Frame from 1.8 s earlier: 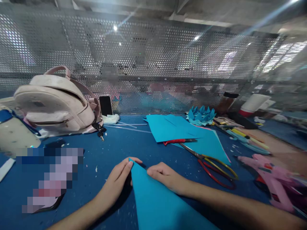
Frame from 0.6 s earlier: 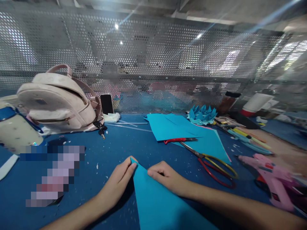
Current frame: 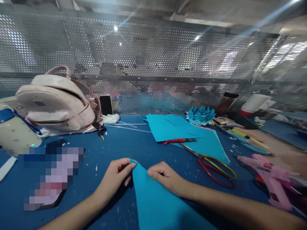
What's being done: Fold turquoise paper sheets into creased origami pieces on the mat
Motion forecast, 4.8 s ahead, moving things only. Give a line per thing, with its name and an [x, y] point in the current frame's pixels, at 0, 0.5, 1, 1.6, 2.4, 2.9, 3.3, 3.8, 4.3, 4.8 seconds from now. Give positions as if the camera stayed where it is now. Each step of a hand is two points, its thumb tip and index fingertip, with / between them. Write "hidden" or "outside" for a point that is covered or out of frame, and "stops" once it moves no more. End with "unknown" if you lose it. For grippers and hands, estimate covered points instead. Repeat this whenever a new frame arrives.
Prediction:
folded turquoise paper sheet: [161, 206] [162, 205] [162, 189] [176, 186] [178, 178] [176, 179] [176, 179] [175, 177] stops
left hand: [138, 161]/[135, 173] [141, 169]/[134, 177] [135, 161]/[131, 169] outside/[154, 217] [132, 201]/[137, 177] [130, 194]/[133, 173] [130, 194]/[133, 173] [142, 218]/[144, 181] [141, 222]/[142, 182] [139, 216]/[142, 182]
right hand: [147, 172]/[158, 183] [147, 165]/[140, 155] [177, 185]/[151, 164] [173, 211]/[152, 202] [173, 209]/[152, 197] [175, 211]/[152, 199] [174, 210]/[152, 199] [175, 209]/[151, 198] [173, 210]/[152, 198] [171, 210]/[151, 198]

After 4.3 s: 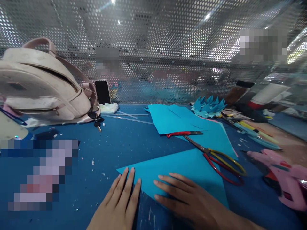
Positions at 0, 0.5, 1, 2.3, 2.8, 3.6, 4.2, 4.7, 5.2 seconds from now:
left hand: [143, 223]/[145, 181] [141, 217]/[144, 182] [141, 229]/[142, 177] [134, 217]/[126, 174] outside/[136, 177] [137, 229]/[141, 180] outside/[143, 182] [138, 229]/[144, 183] outside/[143, 189]
right hand: [179, 211]/[156, 199] [177, 211]/[155, 199] [178, 212]/[155, 200] [176, 211]/[154, 198] [179, 215]/[160, 204] [180, 218]/[164, 209] [192, 229]/[183, 219] [193, 229]/[184, 225] outside/[187, 227]

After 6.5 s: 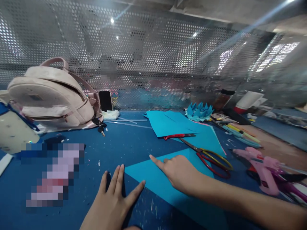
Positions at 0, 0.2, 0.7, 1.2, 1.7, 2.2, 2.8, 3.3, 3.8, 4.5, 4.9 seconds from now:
folded turquoise paper sheet: [175, 182] [178, 183] [181, 184] [185, 190] [186, 199] [201, 219] [207, 216] outside outside [175, 214] [195, 223]
left hand: outside/[145, 181] [142, 229]/[146, 182] outside/[145, 183] [137, 218]/[143, 179] [146, 164]/[146, 165] [160, 174]/[159, 182] [137, 170]/[140, 155] [181, 184]/[181, 179] [168, 177]/[169, 183] [158, 174]/[156, 178] [157, 164]/[154, 171]
right hand: [173, 171]/[149, 156] [192, 167]/[168, 150] [202, 154]/[184, 145] [164, 165]/[165, 154] [164, 163]/[163, 164] [184, 179]/[186, 183] [193, 174]/[195, 180] [187, 181]/[188, 186] [187, 182]/[187, 186] [197, 183]/[187, 178] [190, 174]/[190, 179]

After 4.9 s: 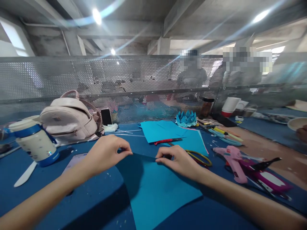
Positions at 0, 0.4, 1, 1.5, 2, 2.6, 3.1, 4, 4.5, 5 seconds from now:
folded turquoise paper sheet: [154, 185] [158, 186] [163, 184] [150, 193] [158, 193] [153, 197] [141, 194] [139, 173] stops
left hand: [131, 151]/[131, 156] [118, 145]/[115, 151] [110, 134]/[113, 133] [139, 162]/[134, 166] [106, 151]/[104, 159] [148, 170]/[143, 174] [135, 161]/[130, 165] [123, 169]/[119, 171] [122, 170]/[126, 163] [121, 169]/[121, 174]
right hand: [156, 159]/[158, 163] [161, 162]/[165, 166] [162, 161]/[166, 165] [149, 167]/[152, 169] [160, 168]/[163, 172] [154, 172]/[156, 177] [162, 170]/[165, 175] [160, 160]/[160, 162] stops

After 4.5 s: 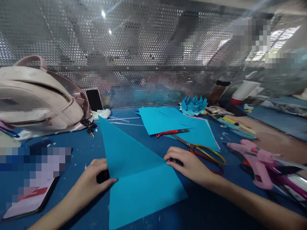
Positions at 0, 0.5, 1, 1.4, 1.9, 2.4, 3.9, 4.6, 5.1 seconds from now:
folded turquoise paper sheet: [137, 176] [138, 179] [133, 193] [141, 194] [142, 187] [138, 177] [142, 197] [141, 198] [145, 207]
left hand: [116, 176]/[121, 165] [114, 175]/[114, 181] [109, 175]/[116, 181] [110, 181]/[118, 181] [114, 176]/[117, 178] [118, 175]/[117, 177] [92, 189]/[119, 181] [84, 198]/[115, 185] [125, 194]/[138, 173]
right hand: [168, 161]/[165, 163] [168, 161]/[165, 163] [169, 162]/[167, 166] [171, 165]/[169, 166] [168, 161]/[163, 162] [159, 165]/[162, 165] [175, 168]/[177, 172] [168, 170]/[173, 164] [167, 172]/[171, 173]

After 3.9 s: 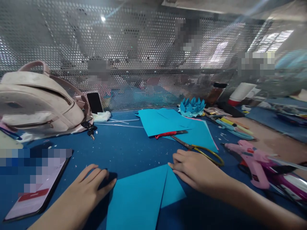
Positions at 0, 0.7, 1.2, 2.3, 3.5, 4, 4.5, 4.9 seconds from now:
folded turquoise paper sheet: [141, 197] [140, 198] [144, 206] [134, 225] [143, 192] [143, 181] [148, 187] [147, 192]
left hand: [93, 189]/[119, 181] [85, 199]/[114, 186] [125, 194]/[137, 173] [160, 172]/[155, 181] [122, 159]/[115, 169] [111, 152]/[107, 162] [115, 180]/[140, 175] [120, 190]/[136, 174]
right hand: [173, 168]/[175, 172] [166, 171]/[171, 165] [165, 172]/[169, 173] [167, 175]/[170, 175] [173, 148]/[176, 152] [173, 146]/[176, 149] [170, 148]/[174, 152] [166, 158]/[163, 156]

